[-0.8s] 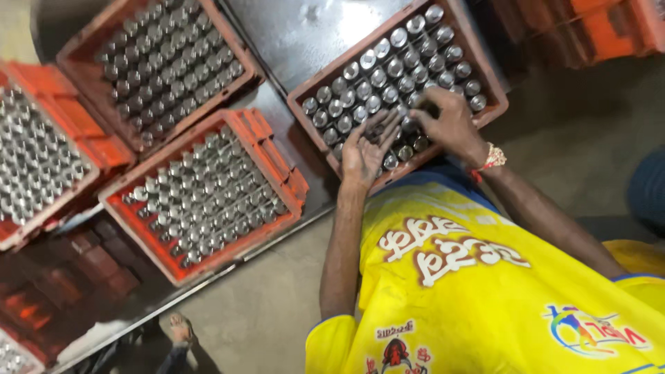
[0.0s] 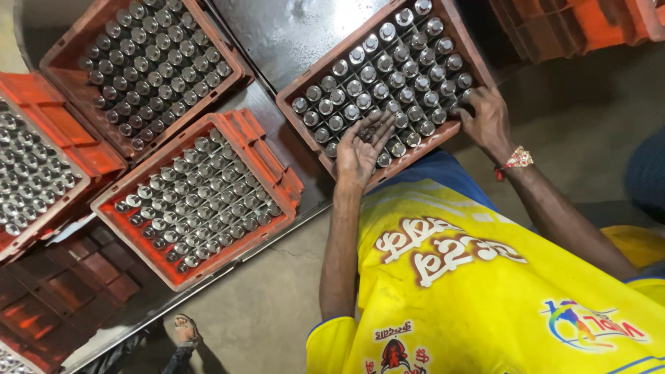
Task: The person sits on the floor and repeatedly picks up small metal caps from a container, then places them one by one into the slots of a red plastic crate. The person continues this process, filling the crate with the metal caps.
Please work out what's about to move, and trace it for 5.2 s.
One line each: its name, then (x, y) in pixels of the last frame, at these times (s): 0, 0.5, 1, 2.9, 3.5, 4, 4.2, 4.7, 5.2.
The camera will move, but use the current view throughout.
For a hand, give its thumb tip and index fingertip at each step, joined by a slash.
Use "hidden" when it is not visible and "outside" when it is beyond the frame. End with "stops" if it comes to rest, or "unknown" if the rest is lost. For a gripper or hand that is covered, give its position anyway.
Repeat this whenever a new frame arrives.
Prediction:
cream plastic cylindrical tapping tool: hidden hidden hidden hidden (417, 41) (359, 60) (308, 86) (316, 47) (342, 99)
left hand: (356, 124)/(376, 117) (360, 120)/(380, 111) (357, 125)/(377, 116) (342, 150)/(311, 132) (352, 224)/(327, 202) (394, 264)/(382, 242) (399, 265)/(376, 242) (405, 263)/(364, 236) (396, 260)/(361, 233)
right hand: (456, 113)/(463, 106) (395, 124)/(396, 114) (464, 98)/(474, 87) outside (413, 40)/(430, 13) (358, 72)/(367, 37) (299, 95)/(295, 69) (309, 52)/(306, 26) (323, 104)/(306, 76)

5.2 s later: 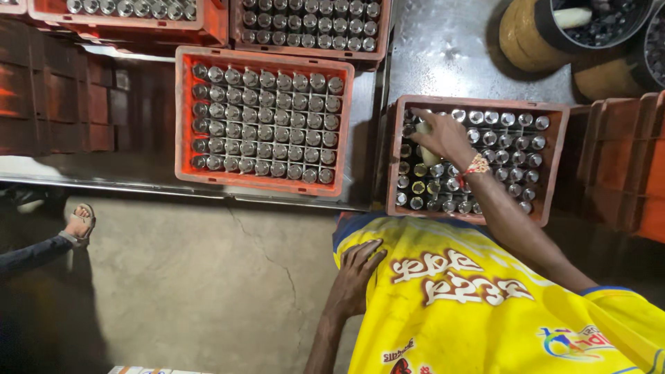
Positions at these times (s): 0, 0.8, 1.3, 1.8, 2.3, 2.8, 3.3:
cream plastic cylindrical tapping tool: (427, 144) (433, 151) (423, 107) (427, 116) (483, 112) (511, 110) (529, 110)
right hand: (412, 137)/(415, 108) (421, 138)/(420, 116) (421, 105)/(429, 90) (426, 114)/(433, 100) (459, 115)/(471, 99) (486, 108)/(490, 104) (520, 111)/(533, 106)

